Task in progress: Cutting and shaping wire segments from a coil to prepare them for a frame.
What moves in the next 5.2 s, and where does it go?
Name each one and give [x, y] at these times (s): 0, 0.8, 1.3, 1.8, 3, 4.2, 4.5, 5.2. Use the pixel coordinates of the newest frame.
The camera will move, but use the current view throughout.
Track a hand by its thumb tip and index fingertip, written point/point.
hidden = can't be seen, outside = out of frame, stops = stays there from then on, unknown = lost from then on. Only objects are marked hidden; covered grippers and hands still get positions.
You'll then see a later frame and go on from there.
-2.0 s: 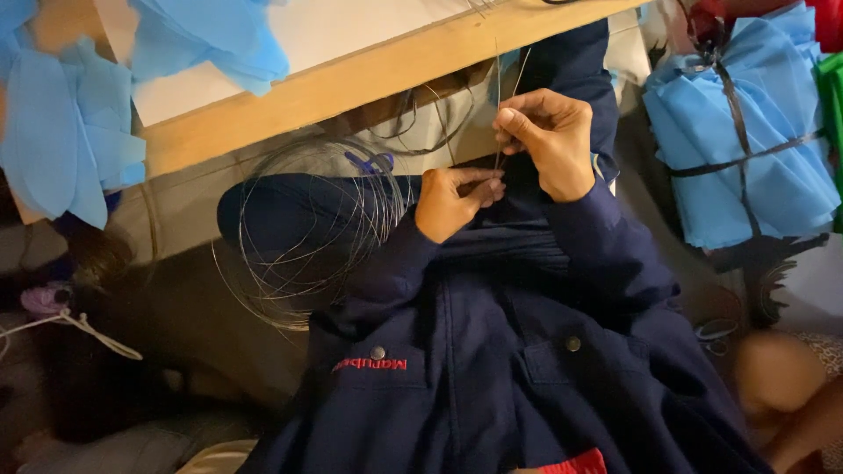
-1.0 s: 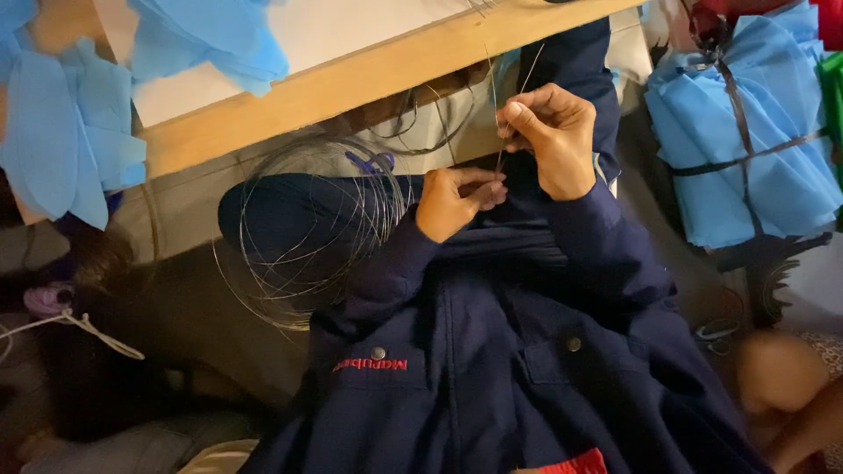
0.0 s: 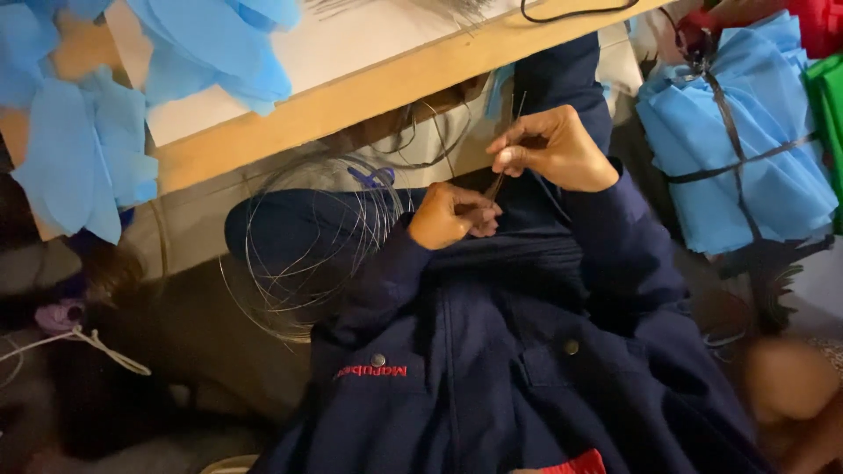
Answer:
small bunch of short wire segments: [504, 158] [513, 140] [501, 146] [501, 147] [498, 74] hidden hidden hidden
left hand: [492, 216]/[494, 213] [488, 204]/[490, 202] [482, 173]/[489, 171] [479, 170]/[484, 186] [475, 180]/[467, 160] [440, 110]/[448, 101] [468, 119]/[468, 105] [507, 145]/[511, 152]
right hand: [497, 159]/[494, 147] [507, 131]/[504, 133] [490, 134]/[490, 133] [491, 141]/[490, 142] [502, 70]/[507, 70] outside unknown

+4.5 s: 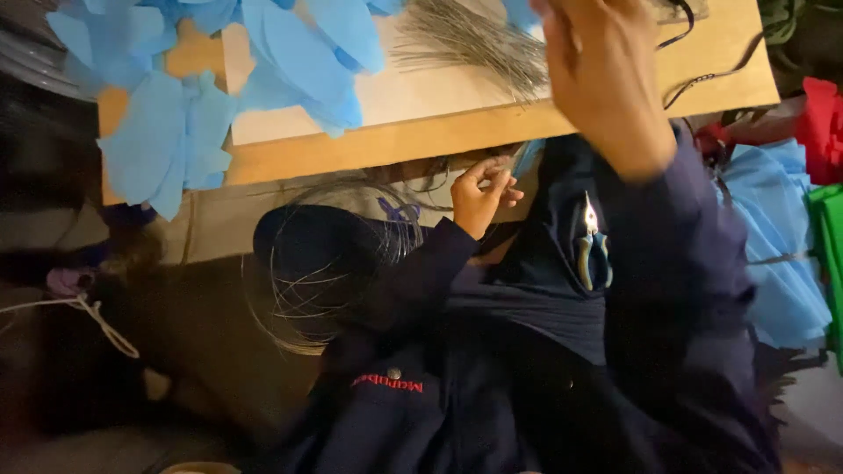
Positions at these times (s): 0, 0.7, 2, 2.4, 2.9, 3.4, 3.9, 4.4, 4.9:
left hand: [506, 176]/[506, 165] [543, 201]/[545, 208] [544, 243]/[542, 251] [545, 227]/[548, 238] [525, 217]/[535, 232] [525, 214]/[533, 228] [531, 212]/[530, 230] [535, 213]/[530, 237] [528, 218]/[529, 233]

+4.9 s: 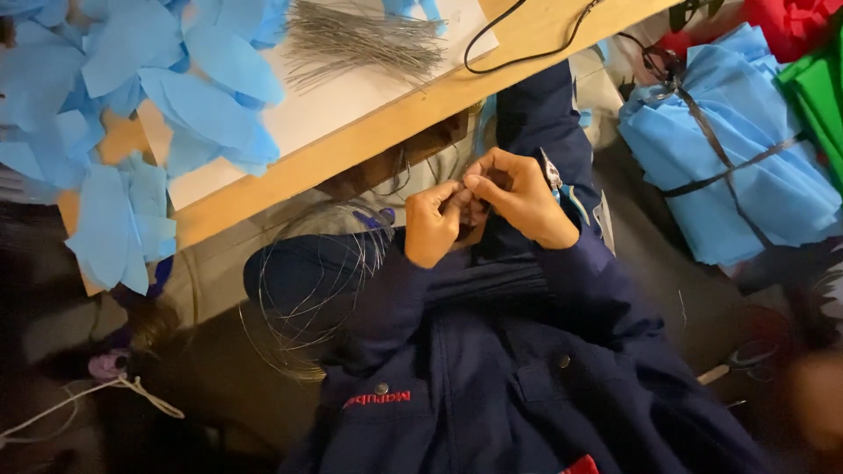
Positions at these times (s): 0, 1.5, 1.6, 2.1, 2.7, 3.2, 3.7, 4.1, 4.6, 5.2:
coil of thin silver wire: [321, 288] [317, 287] [318, 288] [329, 284] [374, 289] [333, 286] [326, 287] [324, 284] [324, 286] [324, 278]
needle-nose pliers with blue and cream handles: [560, 190] [560, 190] [560, 190] [560, 190] [560, 190] [560, 190] [560, 190] [553, 188] [529, 218] [458, 238]
left hand: [466, 190]/[471, 204] [457, 200]/[461, 209] [453, 205]/[456, 212] [462, 197]/[457, 200] [471, 71]/[477, 65] [414, 152]/[423, 152] [428, 190]/[435, 190] [419, 207]/[426, 206] [404, 219]/[411, 217] [401, 229]/[411, 228]
right hand: [466, 178]/[468, 181] [468, 153]/[470, 155] [473, 148]/[473, 151] [518, 105]/[521, 111] [448, 208]/[444, 158] [481, 172]/[472, 154] [493, 194]/[470, 192] [532, 222]/[563, 211] [518, 257]/[522, 243] [474, 282]/[461, 267]

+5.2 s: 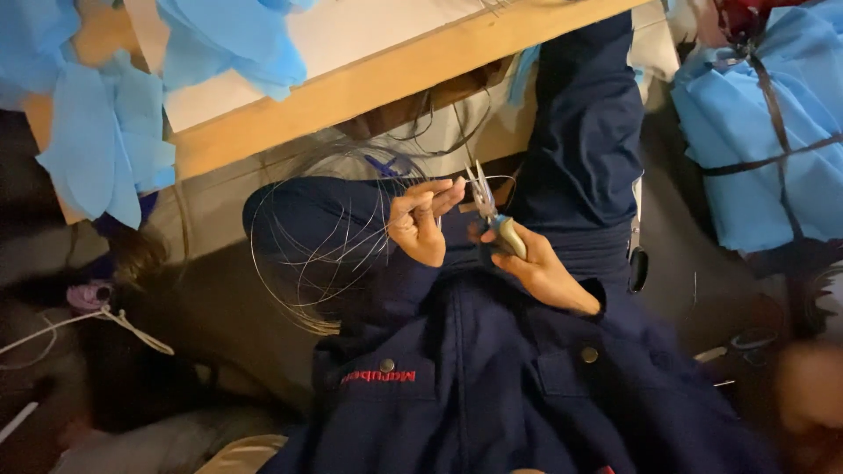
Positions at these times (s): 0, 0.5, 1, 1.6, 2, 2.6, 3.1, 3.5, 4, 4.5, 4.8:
needle-nose pliers with blue and cream handles: [490, 213] [487, 209] [488, 208] [487, 208] [487, 208] [488, 208] [489, 207] [497, 208] [500, 203] [523, 185] [519, 210]
small bunch of short wire segments: hidden hidden hidden hidden hidden hidden hidden hidden hidden [478, 202] [459, 164]
left hand: [424, 195]/[435, 195] [432, 200]/[443, 204] [433, 203]/[442, 207] [424, 199]/[433, 196] [422, 197]/[429, 194] [427, 200]/[432, 198] [429, 200]/[433, 197] [440, 199]/[447, 197] [451, 195]/[461, 195] [472, 197]/[483, 202] [481, 155]/[491, 160]
right hand: [496, 260]/[484, 242] [477, 247]/[474, 235] [479, 245]/[484, 241] [475, 249]/[484, 233] [480, 249]/[486, 235] [474, 252]/[482, 238] [477, 243]/[487, 233] [471, 234]/[486, 237] [483, 223]/[496, 238] [509, 205]/[511, 219] [526, 221]/[511, 234]

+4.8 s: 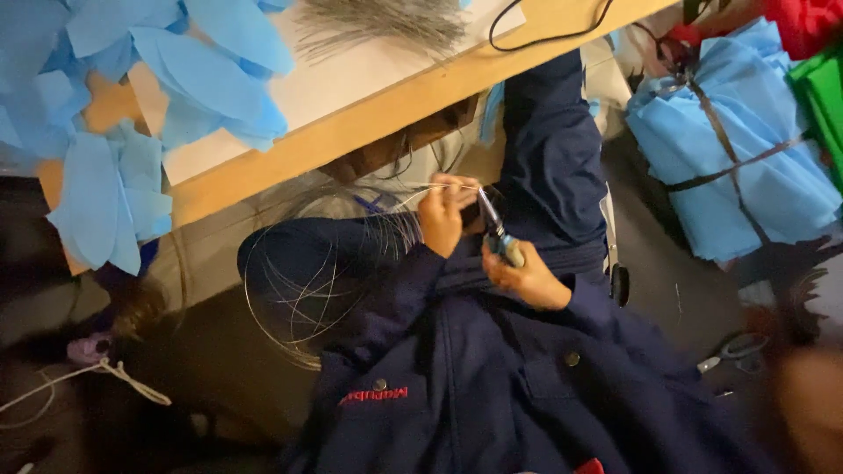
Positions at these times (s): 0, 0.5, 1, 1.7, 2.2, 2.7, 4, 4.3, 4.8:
needle-nose pliers with blue and cream handles: [497, 230] [537, 217] [564, 187] [550, 179] stops
small bunch of short wire segments: [432, 191] [469, 192] [481, 196] [462, 194] hidden hidden hidden hidden hidden
left hand: [451, 181]/[461, 185] [498, 208]/[502, 214] [494, 221]/[496, 227] [484, 234]/[483, 241] [430, 230]/[425, 234] [371, 201]/[364, 205] [489, 255]/[494, 254] [493, 250]/[500, 248] [488, 214]/[497, 220]
right hand: [501, 239]/[489, 252] [517, 252]/[526, 240] [544, 216]/[570, 205] [467, 209]/[469, 206] [391, 3]/[401, 0] unknown

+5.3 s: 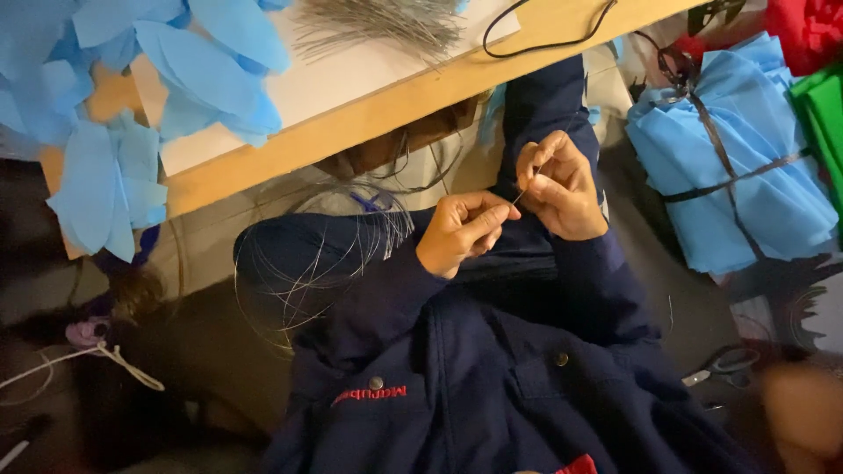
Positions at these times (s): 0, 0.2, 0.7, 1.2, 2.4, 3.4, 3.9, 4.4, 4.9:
coil of thin silver wire: [323, 267] [323, 267] [302, 255] [272, 271] [345, 274] [336, 278] [319, 283] [298, 299] [299, 309]
left hand: [504, 208]/[513, 213] [505, 212]/[513, 216] [400, 291]/[402, 282] [314, 329]/[325, 315] [435, 285]/[431, 278] [524, 177]/[525, 201] [516, 173]/[520, 183] [492, 146]/[495, 142] [491, 161]/[491, 158]
right hand: [535, 178]/[541, 159] [538, 177]/[543, 161] [526, 151]/[535, 137] [542, 167]/[551, 155] [589, 138]/[600, 127] [558, 129]/[549, 151] [546, 126]/[536, 141] [514, 166]/[504, 150] [484, 177]/[485, 169]

